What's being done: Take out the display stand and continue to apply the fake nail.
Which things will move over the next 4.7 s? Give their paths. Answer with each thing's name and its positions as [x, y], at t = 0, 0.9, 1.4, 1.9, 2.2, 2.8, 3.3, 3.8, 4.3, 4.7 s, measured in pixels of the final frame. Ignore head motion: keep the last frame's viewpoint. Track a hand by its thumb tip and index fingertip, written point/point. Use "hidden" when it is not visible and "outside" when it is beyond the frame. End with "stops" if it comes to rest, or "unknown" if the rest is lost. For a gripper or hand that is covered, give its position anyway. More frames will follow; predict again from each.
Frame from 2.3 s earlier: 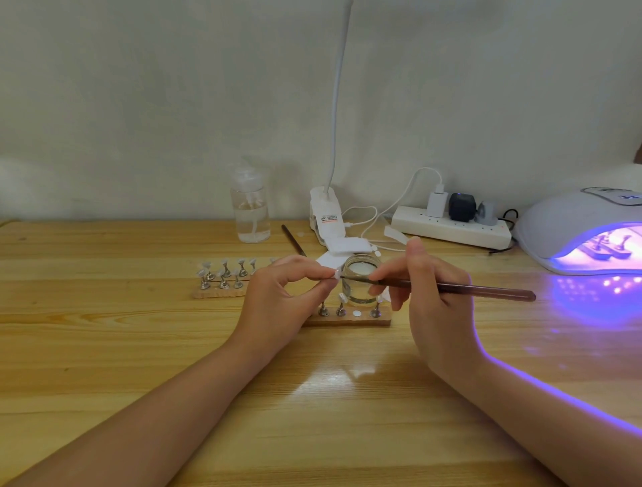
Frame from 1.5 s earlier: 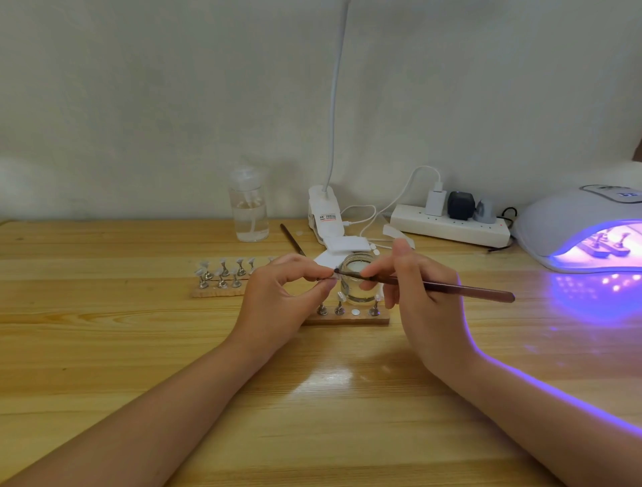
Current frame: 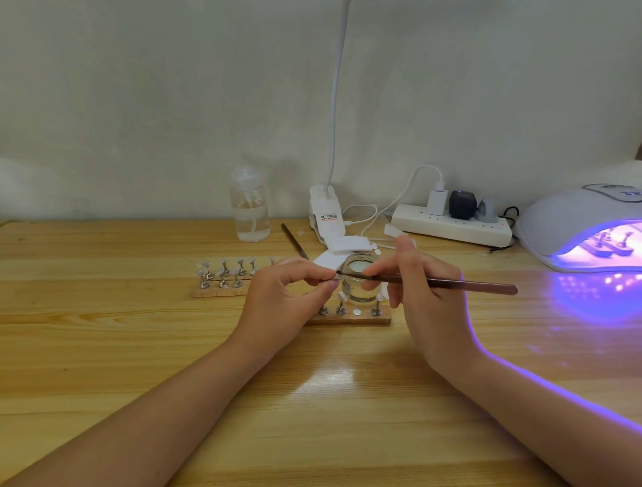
right hand: [400, 239]/[361, 272] [405, 236]/[366, 265] [411, 229]/[371, 265] [412, 236]/[368, 279] [404, 236]/[362, 269] [405, 240]/[366, 266] [409, 243]/[365, 278] [405, 237]/[366, 276] [404, 236]/[366, 273] [388, 242]/[358, 264]

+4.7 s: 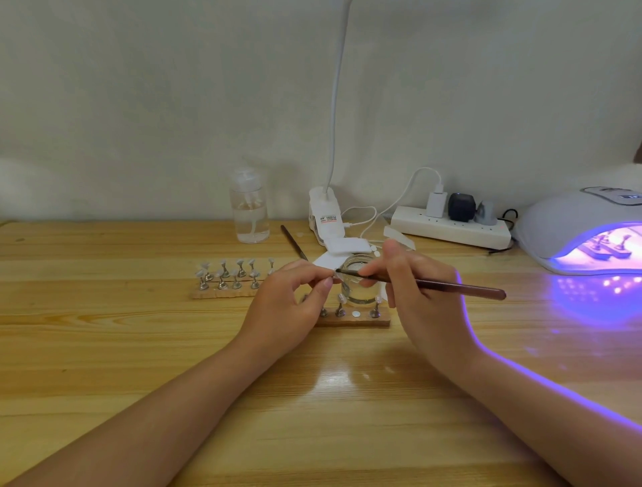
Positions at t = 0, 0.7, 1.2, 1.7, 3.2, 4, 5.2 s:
brown-handled nail brush: [420, 283] [426, 281] [424, 281] [420, 281] [434, 284] [442, 288] [432, 294]
right hand: [387, 244]/[357, 266] [401, 233]/[364, 276] [396, 239]/[359, 270] [392, 241]/[357, 264] [399, 239]/[369, 275] [416, 244]/[375, 266] [400, 247]/[364, 282]

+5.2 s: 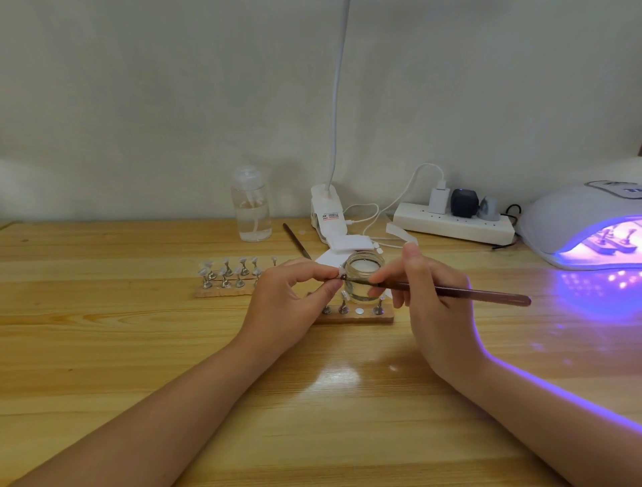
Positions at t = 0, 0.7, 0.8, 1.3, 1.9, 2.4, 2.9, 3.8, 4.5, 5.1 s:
brown-handled nail brush: [435, 290] [440, 289] [453, 280] [414, 285] [398, 295] [404, 294] [398, 302] [451, 259] [394, 230] [432, 226]
small metal nail stand with fake nail: [340, 276] [338, 272] [338, 272] [346, 279] [352, 285] [362, 289] [359, 305] stops
small metal nail stand with fake nail: [343, 304] [343, 304] [343, 304] [343, 304] [343, 304] [343, 304] [343, 304] [343, 304] [347, 303] [343, 284]
left hand: [342, 281]/[348, 270] [339, 280]/[345, 268] [340, 279]/[343, 266] [344, 286]/[356, 275] [350, 293]/[359, 281] [358, 308]/[356, 272] [358, 309]/[350, 303] [357, 307]/[350, 304] [355, 307]/[354, 308] [348, 289]/[348, 288]
right hand: [403, 244]/[367, 279] [406, 245]/[370, 284] [427, 231]/[382, 261] [362, 270]/[364, 255] [345, 296]/[352, 266] [354, 297]/[360, 274] [352, 306]/[356, 284] [416, 227]/[386, 233] [356, 225]/[378, 248] [402, 208]/[413, 239]

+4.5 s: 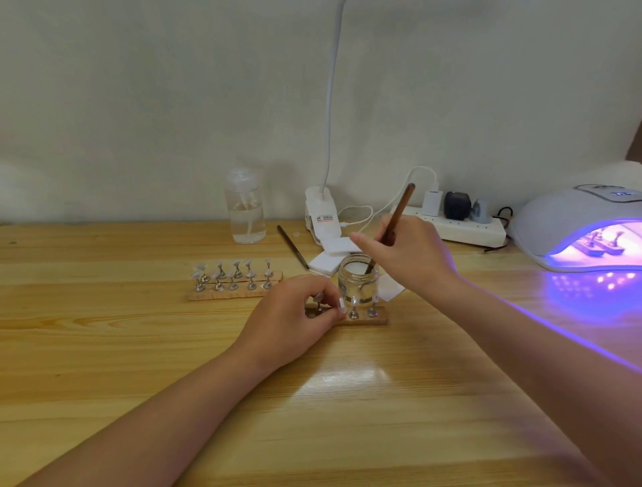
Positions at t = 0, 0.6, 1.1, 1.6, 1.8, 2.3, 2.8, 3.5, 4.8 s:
brown-handled nail brush: [387, 233] [425, 229] [443, 223] [445, 226] [435, 214] [428, 271] [418, 279] [416, 277] [425, 276]
small metal nail stand with fake nail: [340, 306] [336, 287] [333, 279] stops
left hand: [349, 310]/[348, 310] [342, 291]/[342, 291] [338, 286]/[341, 284] [334, 284]/[340, 280] [334, 283]/[341, 276] stops
right hand: [350, 228]/[372, 251] [396, 211]/[406, 241] [413, 211]/[422, 232] [415, 208]/[426, 234] [404, 184]/[408, 214] [385, 241]/[365, 255] [372, 250]/[356, 263] [376, 247]/[357, 265] [388, 243]/[362, 271]

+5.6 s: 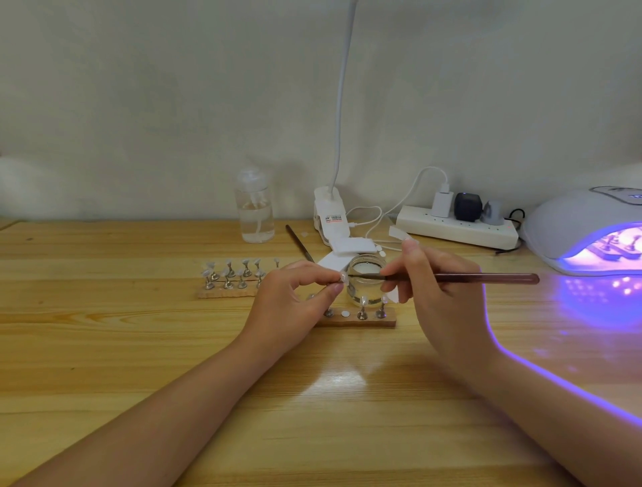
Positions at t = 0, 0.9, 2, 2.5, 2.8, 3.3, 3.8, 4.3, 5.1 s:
brown-handled nail brush: [443, 277] [437, 279] [437, 279] [441, 280] [430, 287] [431, 285] [434, 279] [438, 280] [434, 288]
right hand: [404, 238]/[377, 268] [396, 246]/[372, 276] [401, 244]/[370, 272] [402, 239]/[377, 263] [387, 249]/[364, 271] [396, 248]/[368, 267] [405, 241]/[373, 264] [407, 241]/[376, 264] [400, 248]/[368, 278]

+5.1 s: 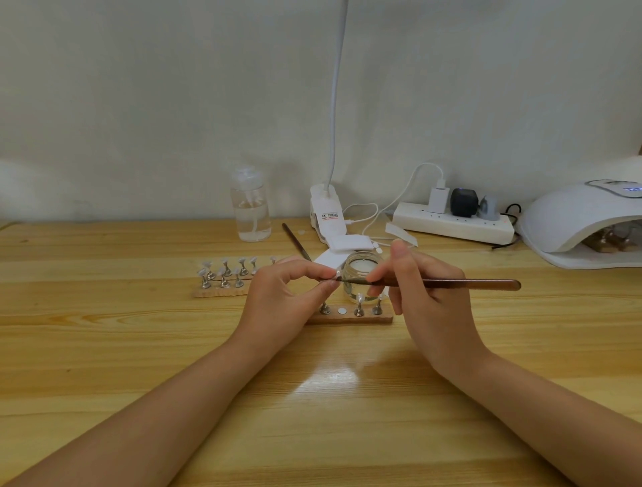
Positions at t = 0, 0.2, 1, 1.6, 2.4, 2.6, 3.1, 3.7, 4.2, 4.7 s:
brown-handled nail brush: [428, 283] [436, 281] [426, 283] [425, 286] [429, 285] [434, 283] [430, 288] [442, 284] [437, 276] [433, 275]
left hand: [339, 281]/[342, 274] [339, 282]/[343, 274] [340, 282]/[341, 272] [337, 278]/[340, 271] [334, 276]/[342, 264] [336, 277]/[341, 261] [339, 277]/[344, 264] stops
right hand: [395, 244]/[363, 274] [399, 232]/[370, 270] [397, 244]/[364, 270] [395, 245]/[361, 273] [396, 246]/[364, 276] [398, 239]/[369, 270] [392, 241]/[364, 282] [407, 239]/[375, 274] [408, 235]/[372, 270] [402, 232]/[371, 270]

